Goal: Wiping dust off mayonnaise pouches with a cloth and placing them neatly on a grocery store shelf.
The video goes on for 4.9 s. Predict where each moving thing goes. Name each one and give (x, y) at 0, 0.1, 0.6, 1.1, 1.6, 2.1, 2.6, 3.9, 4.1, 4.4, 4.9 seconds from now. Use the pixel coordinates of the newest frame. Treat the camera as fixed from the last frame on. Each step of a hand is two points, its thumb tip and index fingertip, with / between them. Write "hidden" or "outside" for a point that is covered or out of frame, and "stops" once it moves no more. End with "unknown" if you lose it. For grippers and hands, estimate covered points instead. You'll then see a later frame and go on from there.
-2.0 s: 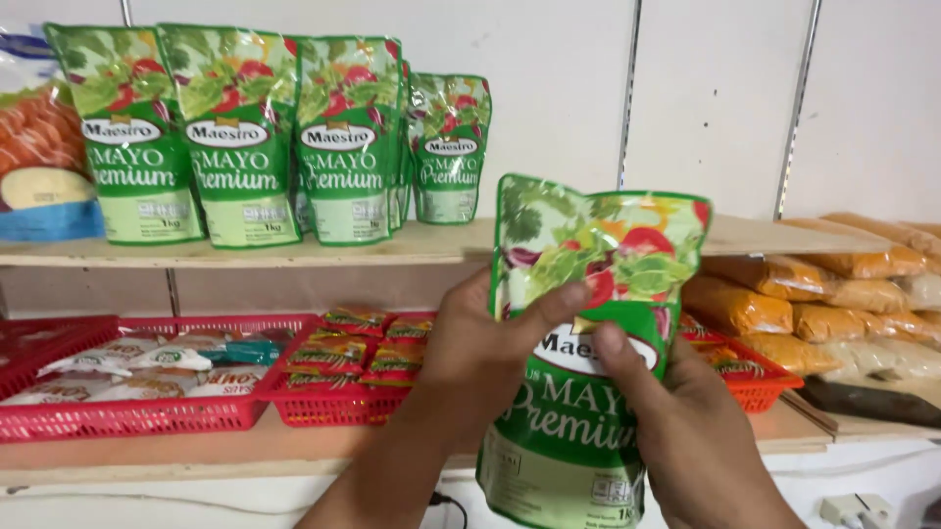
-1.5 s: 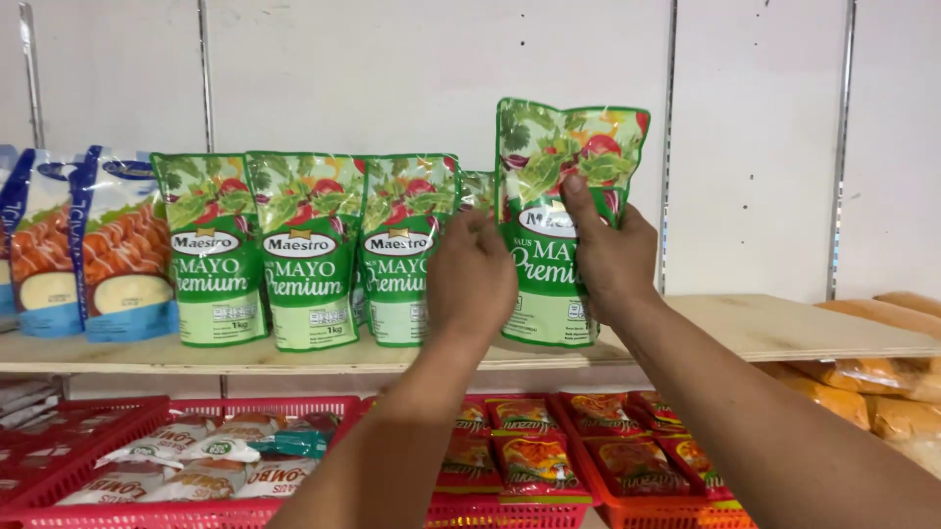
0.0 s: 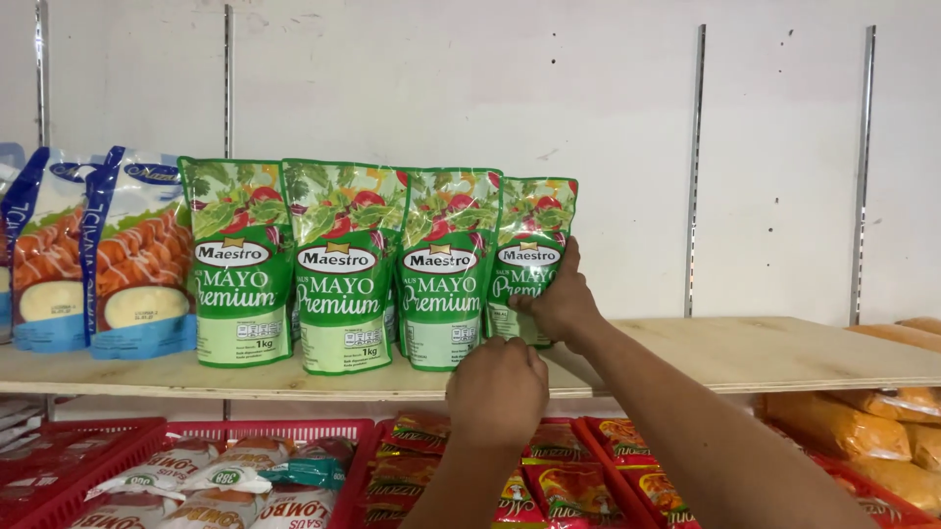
left hand: (530, 353)/(520, 366) (530, 352)/(520, 366) (530, 354)/(521, 366) (531, 352)/(521, 367) (532, 349)/(520, 357) outside unknown
right hand: (513, 304)/(579, 237) (515, 302)/(584, 240) (510, 318)/(552, 280) (517, 313)/(540, 287) (552, 353)/(596, 304) outside outside outside outside outside outside

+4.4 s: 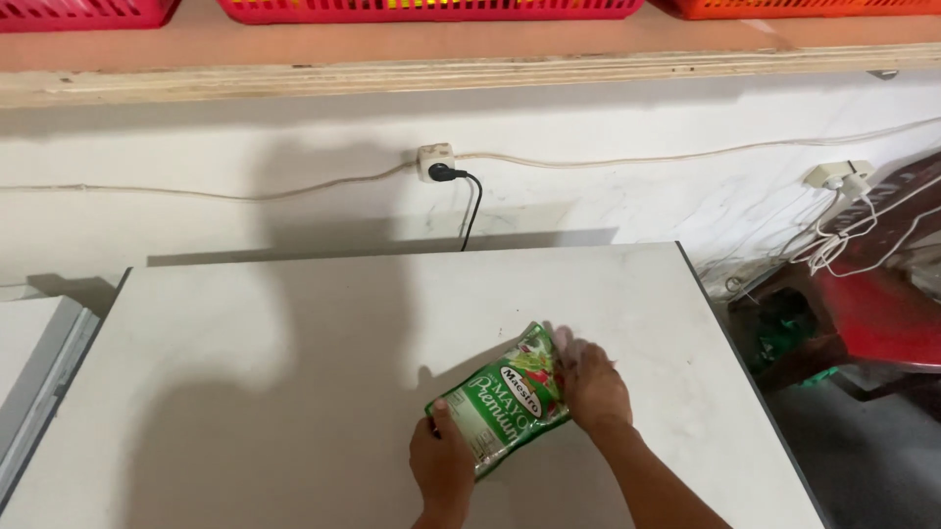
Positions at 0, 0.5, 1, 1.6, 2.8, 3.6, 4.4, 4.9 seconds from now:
green Maestro mayonnaise pouch: (503, 400) (507, 412) (509, 408) (515, 425) (518, 358) (605, 387) (638, 396) (661, 374)
small pink cloth: (565, 345) (557, 324) (605, 366) (569, 318) hidden hidden hidden hidden
left hand: (440, 402)/(448, 425) (444, 407)/(455, 421) (427, 415)/(437, 428) (425, 399)/(438, 425) (452, 351)/(463, 367) (562, 393)/(556, 398) (612, 414)/(612, 411) (645, 401)/(622, 373)
right hand: (560, 356)/(576, 347) (539, 355)/(522, 331) (603, 403)/(598, 367) (570, 355)/(555, 317) (570, 417)/(585, 355) (622, 319)/(566, 333) (643, 286)/(610, 318) (656, 295)/(615, 322)

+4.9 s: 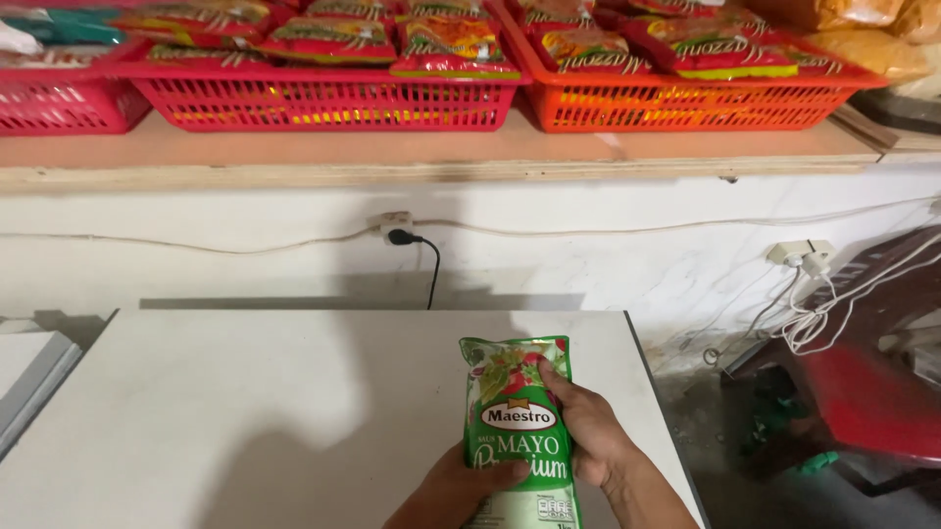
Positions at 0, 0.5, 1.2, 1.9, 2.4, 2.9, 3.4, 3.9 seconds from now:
green Maestro mayonnaise pouch: (519, 438) (543, 206) hidden outside outside outside stops
right hand: (544, 363)/(515, 387) (622, 155)/(573, 172) unknown

